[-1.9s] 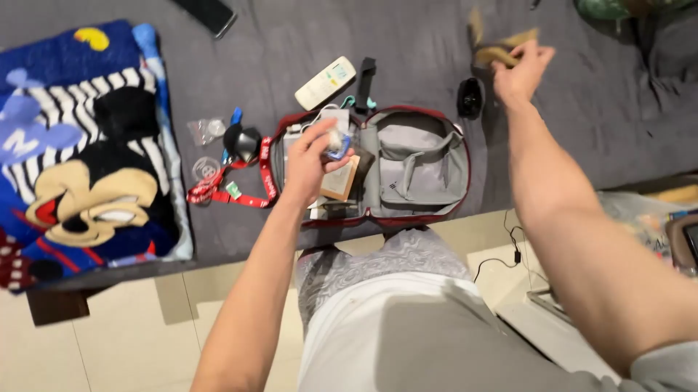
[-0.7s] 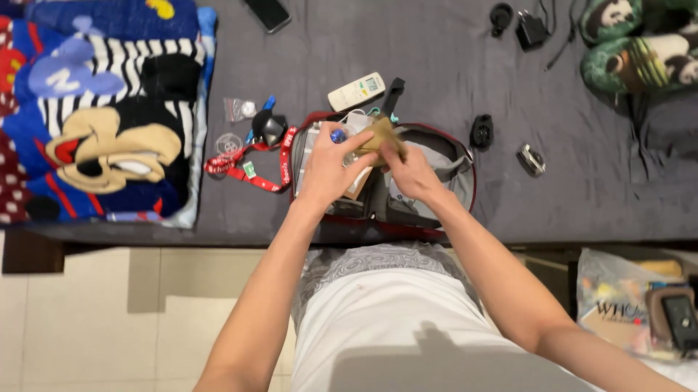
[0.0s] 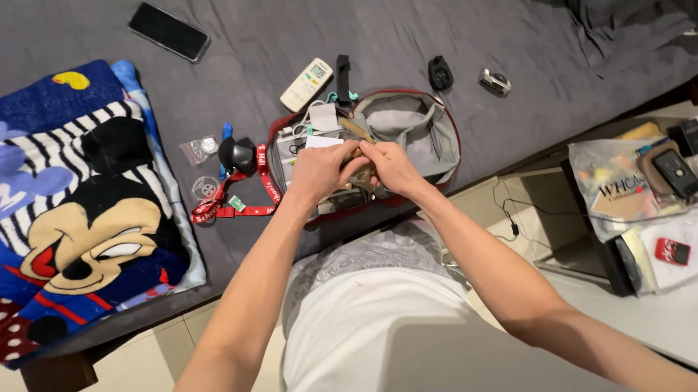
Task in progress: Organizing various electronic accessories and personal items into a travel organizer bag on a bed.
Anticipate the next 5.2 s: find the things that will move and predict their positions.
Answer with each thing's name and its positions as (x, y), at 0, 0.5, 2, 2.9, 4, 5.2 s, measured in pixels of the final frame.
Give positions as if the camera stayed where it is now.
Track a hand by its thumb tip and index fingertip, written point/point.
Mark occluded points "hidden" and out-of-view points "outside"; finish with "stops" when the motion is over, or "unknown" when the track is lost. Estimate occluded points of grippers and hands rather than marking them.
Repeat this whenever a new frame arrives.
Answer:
tan zippered pouch with strap: (361, 161) (384, 147) (374, 133) (381, 144) (374, 132) (366, 152)
blue item in clear plastic wrap: hidden hidden hidden (321, 156) (356, 153) (357, 155)
left hand: (366, 157)/(354, 154) (381, 132)/(374, 137) (358, 142)/(354, 125) (246, 134)/(264, 131) (351, 144)/(353, 138) (345, 143)/(349, 137)
right hand: (360, 142)/(362, 166) (381, 118)/(386, 136) (383, 122)/(387, 126) (388, 145)/(380, 134) (382, 137)/(370, 129) (352, 166)/(352, 136)

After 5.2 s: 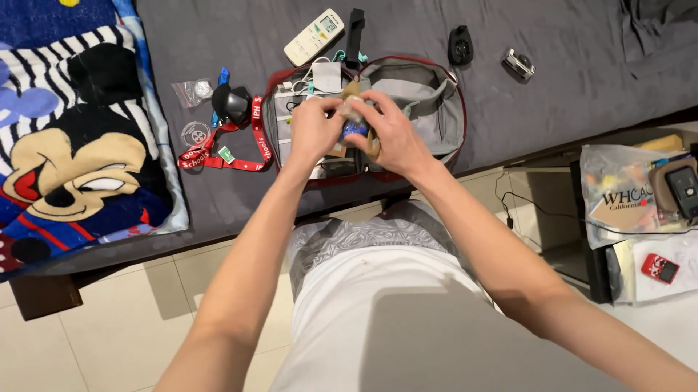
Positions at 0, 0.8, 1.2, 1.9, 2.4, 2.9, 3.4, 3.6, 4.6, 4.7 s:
tan zippered pouch with strap: (363, 122) (377, 110) (371, 114) (368, 121) (360, 136) (369, 127) (367, 114) (356, 109) (340, 98) (337, 99)
blue item in clear plastic wrap: (353, 124) (377, 117) (373, 116) (363, 130) (350, 152) (357, 141) (355, 136) (347, 132) (321, 106) (318, 105)
left hand: (343, 110)/(348, 103) (359, 135)/(356, 104) (355, 133)/(358, 111) (350, 117)/(351, 112) (340, 119)/(343, 121) (352, 107)/(355, 111) (359, 102)/(360, 107) (349, 104)/(347, 113) (319, 101)/(314, 96) (317, 100)/(311, 95)
right hand: (344, 134)/(349, 102) (360, 135)/(362, 84) (357, 139)/(362, 92) (358, 138)/(356, 110) (354, 147)/(344, 137) (356, 135)/(357, 117) (352, 120)/(356, 90) (345, 115)/(346, 92) (323, 127)/(337, 91) (323, 132)/(332, 89)

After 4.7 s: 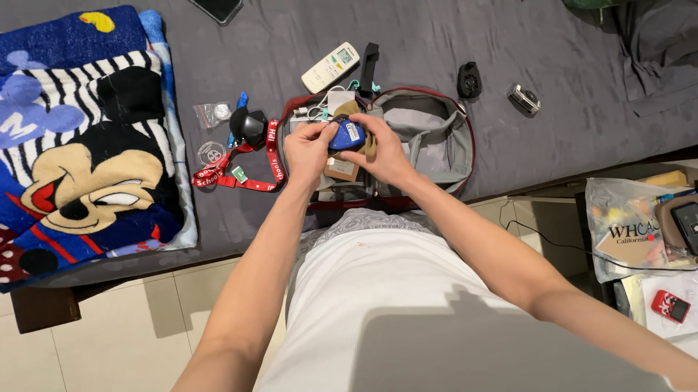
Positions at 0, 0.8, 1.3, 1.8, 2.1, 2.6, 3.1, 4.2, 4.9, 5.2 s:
tan zippered pouch with strap: (354, 126) (363, 134) (363, 138) (340, 140) (341, 137) (342, 140) (340, 135) (334, 146) (323, 140) (289, 149)
blue item in clear plastic wrap: (347, 135) (358, 127) (365, 124) (342, 112) (378, 89) (439, 47) stops
left hand: (335, 126)/(329, 121) (337, 130)/(341, 116) (346, 126)/(354, 120) (318, 114)/(325, 107) (327, 119)/(329, 109) (324, 117)/(331, 125) (306, 110)/(319, 103) (325, 116)/(332, 129) (305, 118)/(313, 114) (288, 141)/(286, 127)
right hand: (340, 157)/(351, 116) (350, 141)/(367, 112) (351, 135)/(365, 117) (339, 119)/(351, 110) (393, 86)/(387, 101) (397, 87)/(392, 87) (354, 139)/(363, 116) (328, 111)/(328, 112) (317, 117)/(306, 117) (284, 133)/(279, 141)

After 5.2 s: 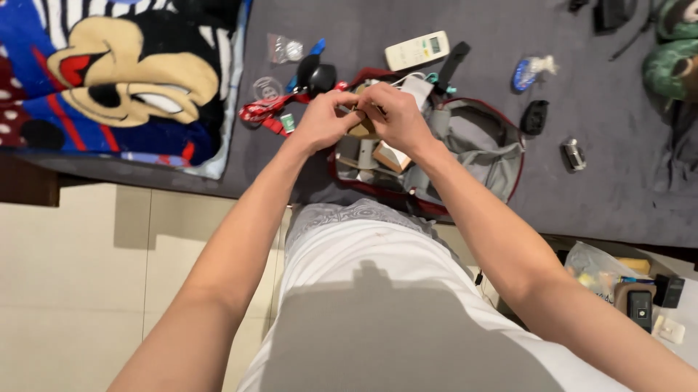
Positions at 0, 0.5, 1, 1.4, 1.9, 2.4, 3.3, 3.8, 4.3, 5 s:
tan zippered pouch with strap: (359, 122) (283, 96) (303, 100) (253, 34) (257, 41) (255, 37) (274, 84) stops
red lanyard with clear round holder: (269, 112) (269, 112) (269, 112) (269, 112) (255, 110) (267, 94) (392, 47) (369, 81) (404, 100) (417, 101)
left hand: (364, 114)/(368, 100) (267, 88)/(272, 85) (285, 85)/(286, 88) (224, 39)/(228, 44) (228, 44)/(232, 46) (226, 44)/(230, 46) (313, 91)/(319, 84) (374, 68)/(375, 58) (400, 111)/(408, 118) (358, 91)/(377, 83)
right hand: (366, 105)/(361, 112) (330, 99)/(325, 103) (355, 91)/(357, 79) (308, 121)/(313, 77) (279, 146)/(256, 103) (293, 105)/(268, 88) (467, 37)/(389, 28) (378, 80)/(412, 63) (425, 93)/(421, 97) (480, 127)/(482, 129)

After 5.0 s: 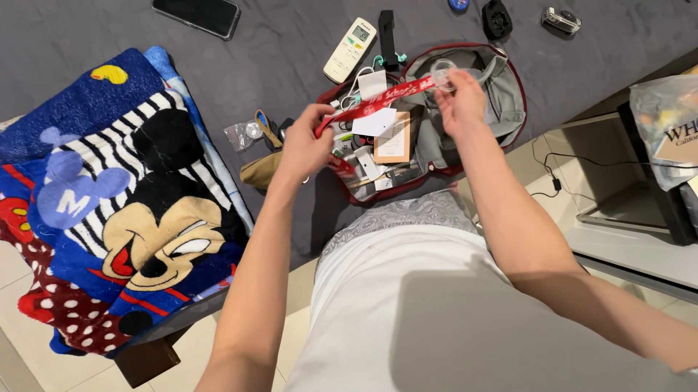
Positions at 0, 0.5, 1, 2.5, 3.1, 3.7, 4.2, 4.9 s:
red lanyard with clear round holder: (378, 101) (375, 118) (349, 140) (257, 174) (328, 141) (334, 129) (338, 140) (334, 147)
left hand: (325, 132)/(335, 113) (300, 108)/(302, 133) (349, 128)/(348, 125) (226, 128)/(231, 124) (333, 124)/(327, 109) (344, 139)/(349, 140) (328, 133)/(334, 126) (309, 102)/(336, 115)
right hand: (449, 73)/(453, 72) (455, 75)/(451, 73) (353, 103)/(348, 94) (340, 129)/(337, 125) (344, 131)/(345, 136) (337, 120)/(335, 111) (350, 141)/(348, 146) (348, 123)/(336, 118)

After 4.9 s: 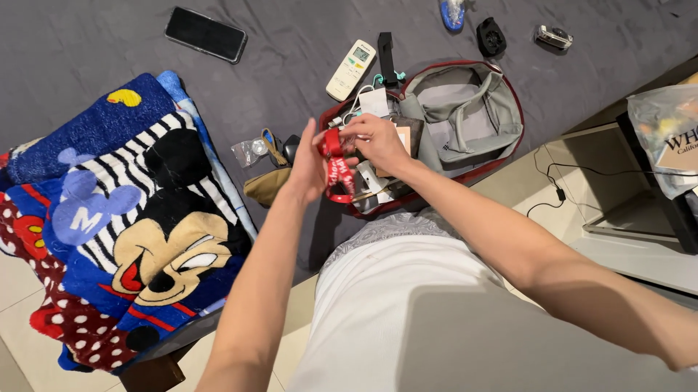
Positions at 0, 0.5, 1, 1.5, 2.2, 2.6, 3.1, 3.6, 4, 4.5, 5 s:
red lanyard with clear round holder: (337, 161) (247, 58) (255, 74) stops
round black case: (292, 147) (292, 147) (295, 151) (286, 169) (282, 169) (347, 141) (440, 106) (476, 72) (460, 79) (466, 82) (466, 82)
left hand: (313, 120)/(339, 131) (254, 69)/(224, 62) (306, 157)/(298, 140) (304, 173)/(274, 156) (295, 176)/(280, 151) (350, 154)/(329, 110) (423, 123)/(414, 95) (464, 100)/(448, 80) (463, 112)/(449, 85) (468, 107)/(449, 89) (465, 112)/(451, 90)
right hand: (350, 138)/(339, 134) (353, 142)/(355, 111) (327, 185)/(322, 183) (311, 203)/(299, 185) (319, 185)/(322, 157) (345, 151)/(346, 137) (428, 116)/(429, 101) (468, 86)/(469, 64) (467, 94)/(450, 82) (510, 86)/(501, 71) (489, 99)/(478, 83)

